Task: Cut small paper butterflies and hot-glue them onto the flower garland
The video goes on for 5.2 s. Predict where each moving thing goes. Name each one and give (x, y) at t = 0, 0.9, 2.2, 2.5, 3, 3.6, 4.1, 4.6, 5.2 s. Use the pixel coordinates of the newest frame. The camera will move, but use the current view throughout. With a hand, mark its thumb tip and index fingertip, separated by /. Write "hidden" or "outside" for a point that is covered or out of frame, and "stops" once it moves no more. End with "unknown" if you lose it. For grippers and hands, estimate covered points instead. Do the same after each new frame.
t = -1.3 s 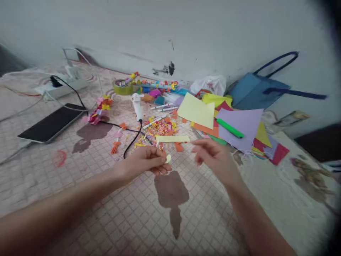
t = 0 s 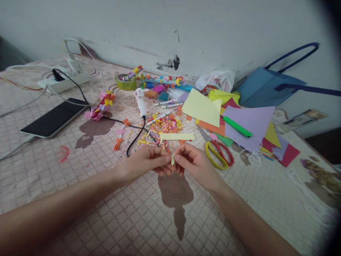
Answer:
pale yellow paper butterfly: (173, 160) (173, 161) (172, 156) (170, 166) (167, 167) (167, 167) (167, 167) (166, 167) (143, 161)
pale yellow paper butterfly: (173, 160) (173, 161) (172, 156) (168, 169) (167, 167) (167, 167) (167, 167) (165, 169) (144, 162)
left hand: (175, 160)/(175, 166) (175, 161)/(175, 167) (173, 160)/(170, 163) (162, 145)/(161, 147) (141, 125)/(140, 127) (111, 136)/(111, 135) (110, 126)/(113, 127) (113, 126)/(118, 128) (110, 127)/(114, 130)
right hand: (173, 156)/(175, 159) (174, 156)/(175, 160) (175, 155)/(176, 160) (174, 163)/(175, 167) (175, 159)/(174, 158) (173, 158)/(174, 161) (173, 172)/(171, 166) (171, 169)/(170, 169) (147, 160)/(148, 161)

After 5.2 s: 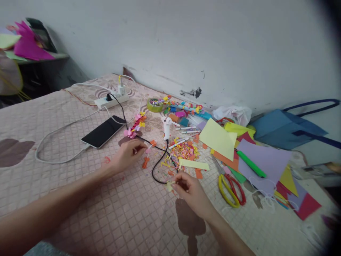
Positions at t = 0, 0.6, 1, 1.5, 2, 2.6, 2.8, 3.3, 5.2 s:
pale yellow paper butterfly: (170, 186) (150, 166) (145, 166) (144, 168) (144, 163) (147, 159) (147, 160) (147, 153) (144, 148)
pale yellow paper butterfly: (170, 186) (150, 167) (145, 169) (144, 171) (145, 176) stops
left hand: (147, 150)/(147, 151) (147, 160)/(148, 161) (144, 162)/(145, 164) (144, 165)/(146, 165) (145, 159)/(146, 162) (146, 160)/(147, 160) (147, 160)/(147, 160) (146, 153)/(146, 155) (139, 149)/(142, 146)
right hand: (173, 185)/(173, 186) (153, 168)/(153, 163) (150, 170)/(149, 163) (149, 170)/(148, 162) (148, 164)/(148, 165) (150, 162)/(149, 164) (150, 164)/(149, 165) (154, 151)/(154, 152) unknown

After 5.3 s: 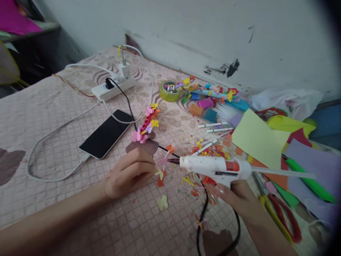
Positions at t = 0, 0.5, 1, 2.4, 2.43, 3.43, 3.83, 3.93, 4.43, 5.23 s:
white hot glue gun: (216, 169) (209, 175) (208, 176) (195, 126) stops
pale yellow paper butterfly: (160, 174) (159, 176) (159, 176) (154, 156) (155, 156) (158, 172) (159, 174) (159, 173) (160, 169) (160, 166)
left hand: (153, 171)/(159, 173) (153, 174)/(158, 174) (152, 174)/(158, 174) (153, 159)/(153, 161) (153, 160)/(153, 161) (158, 172)/(155, 175) (158, 174)/(154, 178) (160, 173)/(155, 178) (161, 171)/(155, 174) (161, 168)/(155, 171)
right hand: (211, 185)/(210, 190) (208, 191)/(210, 199) (207, 190)/(210, 200) (187, 159)/(183, 160) (182, 164)/(178, 166) (168, 173)/(168, 171) (168, 169)/(165, 166) stops

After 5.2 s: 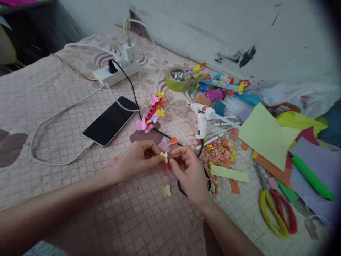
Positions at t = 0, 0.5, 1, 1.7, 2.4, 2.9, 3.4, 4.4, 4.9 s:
white hot glue gun: (202, 117) (202, 117) (202, 117) (202, 117) (202, 117) (203, 117) (207, 113) (257, 148) (231, 167)
pale yellow paper butterfly: (166, 191) (166, 191) (166, 191) (166, 191) (166, 191) (166, 191) (166, 189) (158, 167) (160, 165)
left hand: (166, 158)/(160, 161) (165, 160)/(161, 164) (165, 159)/(162, 161) (168, 159)/(166, 150) (162, 158)/(162, 150) (156, 173)/(156, 176) (164, 192)/(165, 192) (160, 168)/(157, 168) (157, 165)/(160, 166)
right hand: (172, 161)/(173, 156) (172, 159)/(173, 156) (170, 158)/(173, 153) (171, 160)/(173, 153) (191, 149)/(192, 147) (202, 133)/(210, 127) (201, 123)/(202, 125) (235, 165)/(235, 173) (223, 186)/(219, 194)

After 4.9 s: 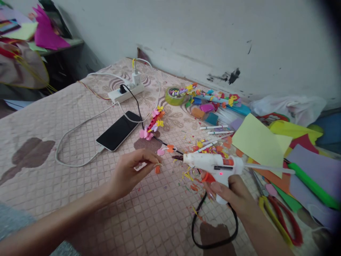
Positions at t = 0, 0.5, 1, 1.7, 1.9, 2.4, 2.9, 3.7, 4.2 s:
white hot glue gun: (216, 166) (206, 172) (204, 172) (211, 155) (212, 132) (205, 137) stops
left hand: (155, 164)/(157, 165) (151, 167)/(156, 170) (153, 167)/(158, 172) (152, 163)/(156, 165) (154, 159)/(153, 161) (157, 161)/(150, 165) (158, 163)/(153, 166) unknown
right hand: (209, 182)/(210, 192) (202, 187)/(203, 194) (201, 187)/(202, 194) (204, 164)/(210, 178) (207, 139)/(209, 151) (203, 143)/(207, 152) (164, 165)/(164, 170) (163, 162)/(163, 167) (163, 164)/(161, 169)

